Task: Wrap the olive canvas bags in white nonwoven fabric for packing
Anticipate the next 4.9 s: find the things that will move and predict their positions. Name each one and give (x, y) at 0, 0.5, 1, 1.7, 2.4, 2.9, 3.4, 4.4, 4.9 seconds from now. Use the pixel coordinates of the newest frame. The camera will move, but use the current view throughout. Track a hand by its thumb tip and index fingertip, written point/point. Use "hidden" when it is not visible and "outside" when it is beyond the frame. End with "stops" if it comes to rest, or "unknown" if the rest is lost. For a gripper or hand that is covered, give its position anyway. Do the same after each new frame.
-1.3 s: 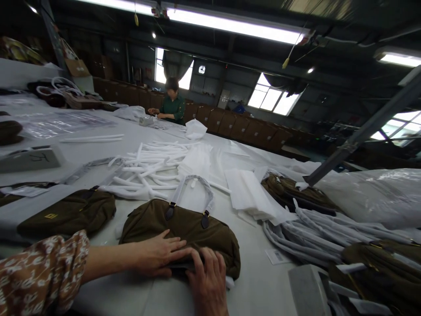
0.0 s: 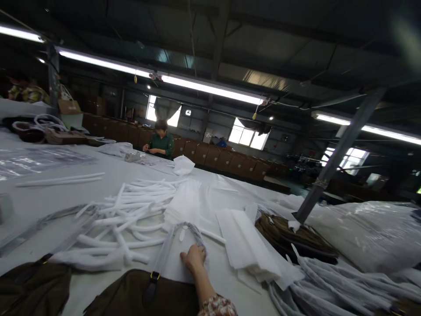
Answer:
white nonwoven fabric strip: (179, 265) (181, 257) (183, 248) (176, 298) (178, 254) (176, 253) (178, 252) (179, 253) (181, 249)

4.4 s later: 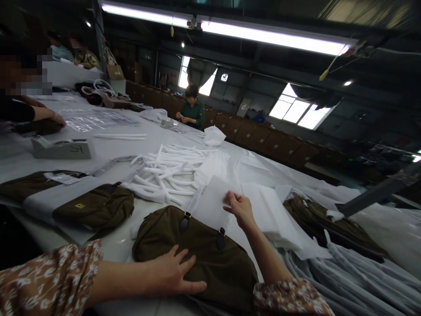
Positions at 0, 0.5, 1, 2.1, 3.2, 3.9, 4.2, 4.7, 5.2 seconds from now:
white nonwoven fabric strip: (212, 204) (211, 203) (197, 256) (198, 249) (197, 258) (199, 262) (199, 253) (199, 258) (192, 260)
left hand: (185, 285)/(206, 284) (185, 272)/(198, 265) (186, 286)/(203, 275) (186, 297)/(202, 267) (181, 286)/(200, 270) (183, 256)/(186, 243) (181, 258)/(189, 241) (188, 314)/(201, 276) (186, 307)/(194, 277)
right hand: (227, 190)/(225, 197) (221, 177)/(221, 180) (208, 302)/(202, 278) (192, 283)/(200, 259) (203, 293)/(196, 279) (210, 266)/(216, 253) (186, 284)/(192, 261) (198, 313)/(209, 284) outside

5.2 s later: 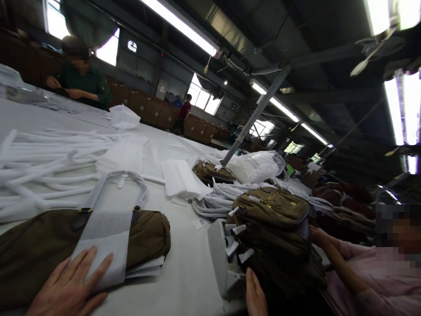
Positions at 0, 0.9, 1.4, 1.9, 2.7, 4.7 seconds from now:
white nonwoven fabric strip: (105, 244) (105, 243) (105, 242) (115, 237) stops
piece of clear tape: hidden (247, 280) (240, 290) (163, 255) (99, 209) (99, 229)
right hand: (254, 270)/(249, 268) (253, 283)/(250, 286) (241, 298)/(239, 301) (153, 249)/(154, 258) (103, 219)/(108, 206) unknown

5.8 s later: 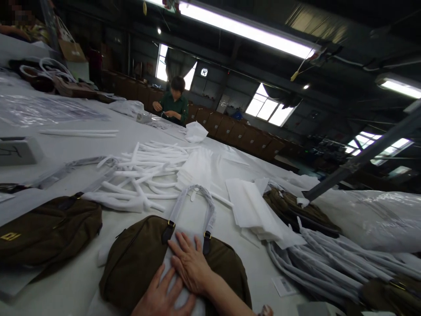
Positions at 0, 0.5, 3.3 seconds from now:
olive canvas bag: (174, 270) (174, 270) (189, 285)
white nonwoven fabric strip: (184, 268) (184, 268) (201, 276)
left hand: (182, 312)/(195, 296) outside/(196, 300) (191, 248)/(187, 236)
right hand: (177, 254)/(172, 239) (188, 256)/(187, 237) unknown

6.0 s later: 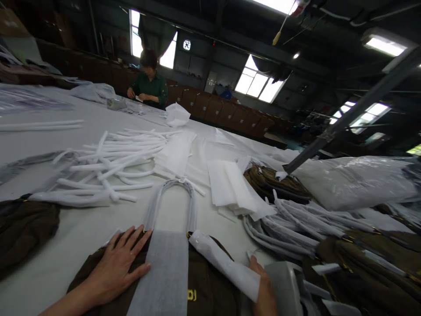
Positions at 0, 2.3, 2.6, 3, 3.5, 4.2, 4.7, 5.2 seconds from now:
olive canvas bag: (164, 281) (161, 254) stops
white nonwoven fabric strip: (164, 274) (164, 259) stops
left hand: (145, 263)/(150, 233) (150, 225)/(141, 228) (160, 209)/(158, 214) (157, 207)/(156, 211) (156, 207)/(154, 212) (153, 206)/(152, 211) (153, 206)/(152, 210) (143, 224)/(147, 217)

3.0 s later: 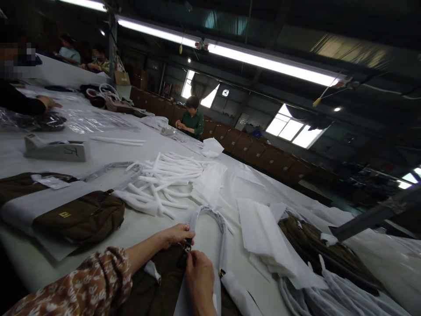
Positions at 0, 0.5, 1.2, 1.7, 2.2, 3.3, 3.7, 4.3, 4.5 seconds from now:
left hand: (197, 233)/(193, 237) (196, 232)/(192, 237) (195, 232)/(190, 236) (194, 231)/(191, 235) (182, 246)/(185, 241) (193, 243)/(188, 244) (191, 246)/(188, 249) (186, 248)/(177, 256) (180, 242)/(180, 246)
right hand: (194, 252)/(188, 257) (190, 254)/(186, 265) (192, 246)/(187, 257) (190, 251)/(186, 257) (190, 245)/(186, 255) (190, 246)/(186, 252) (192, 245)/(189, 247) (194, 267)/(185, 257) (188, 281)/(176, 262)

